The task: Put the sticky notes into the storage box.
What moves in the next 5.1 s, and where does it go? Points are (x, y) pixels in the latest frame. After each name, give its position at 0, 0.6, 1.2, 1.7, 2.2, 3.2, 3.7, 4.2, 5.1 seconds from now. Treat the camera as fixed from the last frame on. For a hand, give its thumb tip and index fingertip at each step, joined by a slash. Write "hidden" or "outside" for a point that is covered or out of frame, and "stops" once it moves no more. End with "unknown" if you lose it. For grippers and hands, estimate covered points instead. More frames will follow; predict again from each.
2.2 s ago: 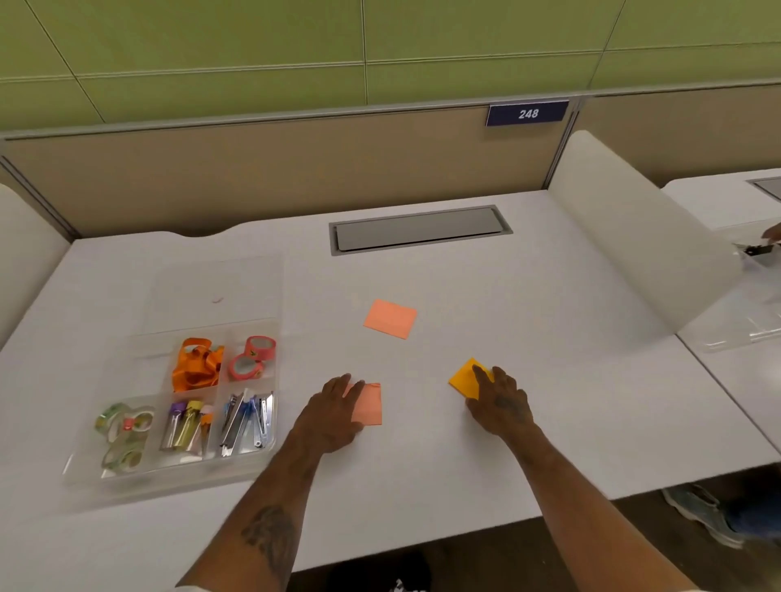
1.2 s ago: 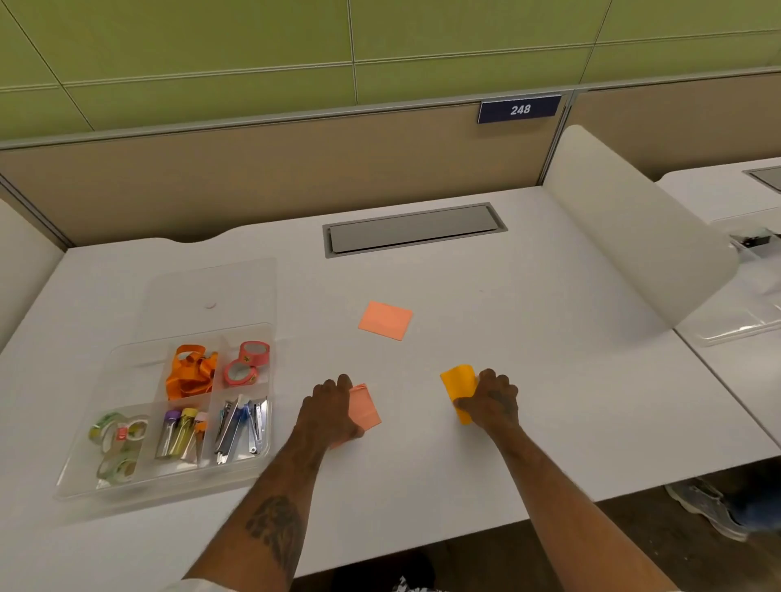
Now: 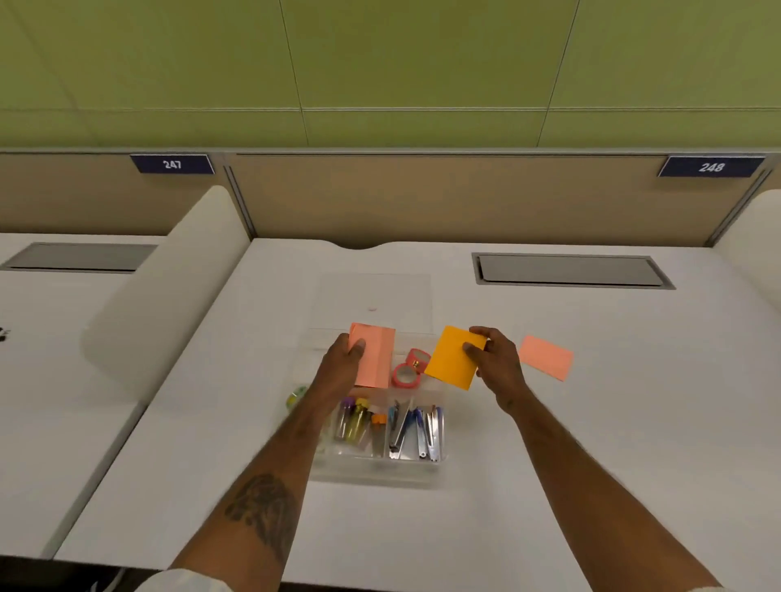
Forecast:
yellow-orange sticky note pad: (455, 356) (297, 324) (278, 350) (278, 350) (278, 350) hidden hidden hidden hidden
salmon-pink sticky note pad: (371, 355) (273, 333) (273, 338) (311, 333) (321, 355) (325, 368) stops
salmon-pink sticky note pad: (545, 356) (545, 356) (545, 356) (545, 356) (545, 356) (545, 356) (545, 356) (537, 354) (533, 343)
left hand: (359, 339)/(359, 345) (259, 319)/(262, 328) (258, 323)/(262, 331) (305, 328)/(296, 325) (308, 369)/(293, 332) (325, 355)/(317, 317) (426, 360)/(411, 325) (453, 366)/(434, 332) (456, 364)/(436, 331)
right hand: (468, 345)/(473, 331) (338, 317)/(337, 320) (320, 328)/(331, 329) (326, 313)/(325, 309) (338, 338)/(329, 332) (358, 340)/(382, 309) (479, 355)/(498, 336) (545, 364)/(554, 344) (542, 351)/(559, 331)

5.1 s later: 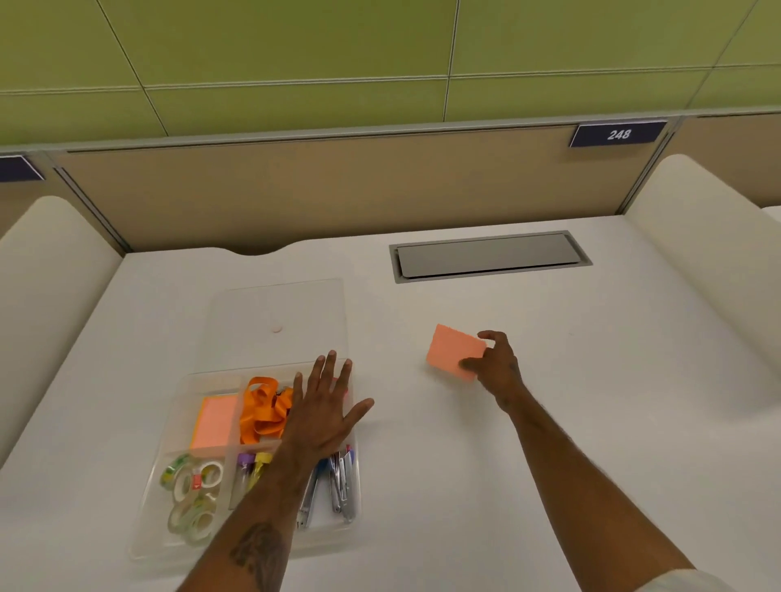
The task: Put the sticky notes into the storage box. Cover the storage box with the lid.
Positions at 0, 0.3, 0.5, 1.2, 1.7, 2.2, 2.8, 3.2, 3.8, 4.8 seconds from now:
salmon-pink sticky note pad: (455, 353) (391, 342) (319, 345) (211, 391) (212, 426) stops
clear plastic lid: (275, 325) (275, 325) (275, 325) (275, 325) (275, 325) (275, 325) (275, 325) (274, 327) (259, 294) (256, 385)
left hand: (366, 400)/(345, 357) (303, 407)/(280, 363) (227, 424)/(205, 376) (191, 448)/(165, 401) (189, 451)/(165, 401) (184, 420)/(157, 371) (207, 339)/(194, 305) (210, 308)/(193, 320) (152, 263)/(171, 274) (135, 409)/(142, 390)
right hand: (464, 364)/(480, 337) (405, 332)/(411, 328) (334, 334)/(337, 334) (224, 373)/(221, 366) (224, 409)/(212, 393) (226, 373)/(252, 326) (280, 318)/(314, 291) (302, 310)/(331, 300) (326, 247)/(338, 263) (339, 388)/(339, 375)

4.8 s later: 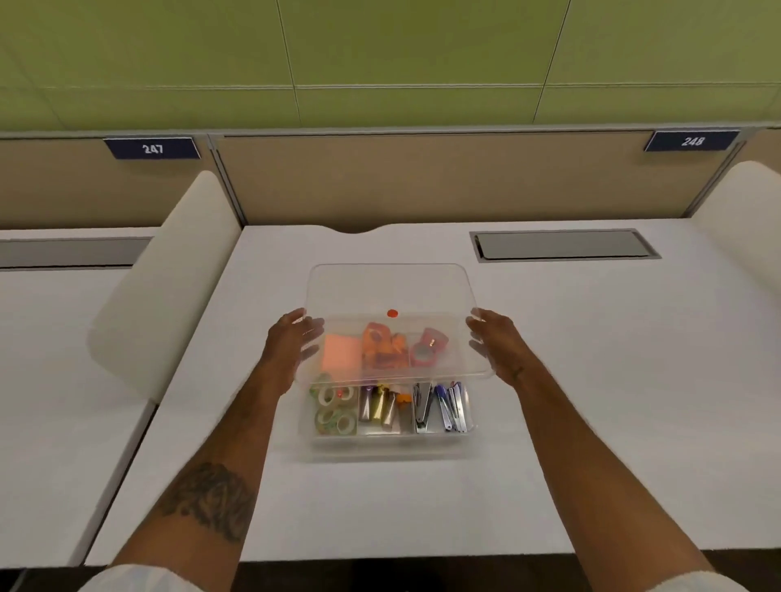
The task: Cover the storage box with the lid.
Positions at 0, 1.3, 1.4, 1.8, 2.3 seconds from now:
clear plastic lid: (392, 320) (387, 375) stops
left hand: (311, 324)/(308, 314) (300, 380)/(306, 383) (301, 379)/(307, 389) (303, 335)/(311, 358) (311, 317)/(319, 342)
right hand: (468, 322)/(463, 315) (471, 372)/(467, 364) (470, 374)/(465, 369) (462, 329)/(462, 338) (459, 316)/(454, 337)

